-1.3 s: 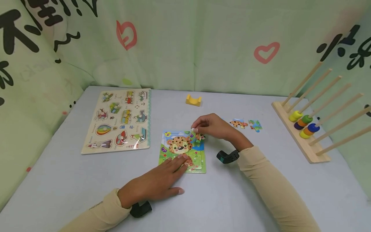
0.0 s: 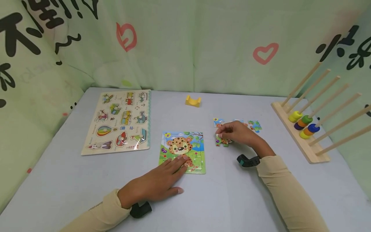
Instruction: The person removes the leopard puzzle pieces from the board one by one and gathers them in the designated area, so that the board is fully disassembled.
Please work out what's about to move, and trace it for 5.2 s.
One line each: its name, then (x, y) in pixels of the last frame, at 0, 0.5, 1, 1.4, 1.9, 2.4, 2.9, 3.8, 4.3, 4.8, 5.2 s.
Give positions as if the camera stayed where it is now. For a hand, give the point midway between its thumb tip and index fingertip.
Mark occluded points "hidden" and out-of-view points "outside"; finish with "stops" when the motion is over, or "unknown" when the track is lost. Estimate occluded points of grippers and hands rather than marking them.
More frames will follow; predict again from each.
right hand: (222, 135) (221, 136) (221, 135) (216, 128) (202, 132) (191, 135) (185, 137) (183, 139) stops

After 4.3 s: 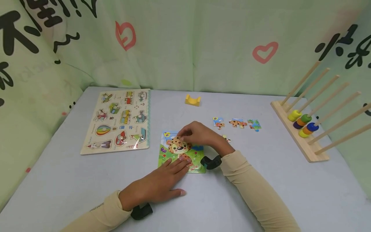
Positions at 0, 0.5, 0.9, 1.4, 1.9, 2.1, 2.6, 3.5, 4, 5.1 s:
puzzle piece with leopard face: (181, 149) (181, 148) (181, 148) (181, 148) (187, 145) (190, 143) (205, 140) (228, 141) (237, 140) (241, 143)
right hand: (185, 138) (184, 138) (183, 140) (184, 141) (189, 135) (193, 134) (205, 129) (228, 132) (237, 131) (241, 133)

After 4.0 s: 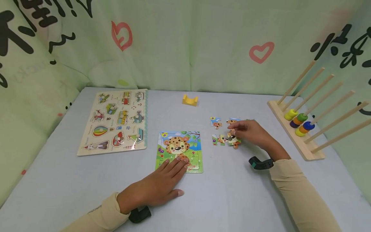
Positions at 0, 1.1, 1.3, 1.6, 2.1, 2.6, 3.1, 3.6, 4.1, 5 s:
right hand: (234, 130) (238, 133) (238, 133) (237, 129) (219, 129) (203, 137) (192, 139) (191, 141) stops

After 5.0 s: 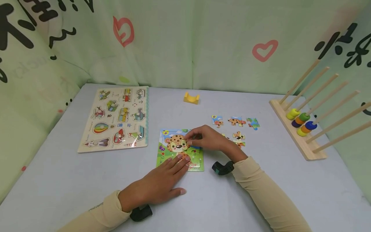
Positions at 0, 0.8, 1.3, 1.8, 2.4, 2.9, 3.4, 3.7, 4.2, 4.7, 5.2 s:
blue and green puzzle piece with leopard cheek: (195, 146) (196, 144) (212, 140) (227, 141) (247, 140) (258, 140) stops
right hand: (192, 141) (196, 136) (211, 133) (226, 135) (245, 133) (255, 133) (255, 135) (255, 135) (254, 134) (252, 131) (248, 129)

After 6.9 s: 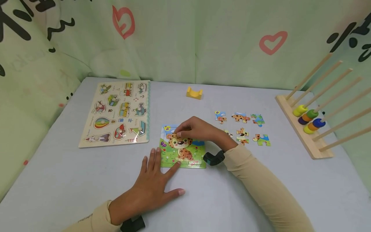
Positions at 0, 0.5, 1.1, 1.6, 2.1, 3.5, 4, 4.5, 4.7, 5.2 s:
green grass corner puzzle piece: (170, 157) (170, 157) (169, 156) (169, 156) (170, 155) (202, 147) (219, 151) (225, 152) stops
right hand: (181, 135) (174, 140) (172, 141) (172, 143) (176, 146) (205, 137) (219, 143) (227, 146) stops

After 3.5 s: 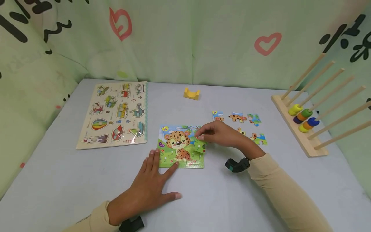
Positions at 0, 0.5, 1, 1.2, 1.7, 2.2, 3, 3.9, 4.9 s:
green grass corner puzzle piece: (199, 146) (216, 151) (222, 152) stops
right hand: (202, 137) (216, 142) (224, 145) (224, 146) (225, 145) (224, 145) (224, 145) (197, 141) (182, 146)

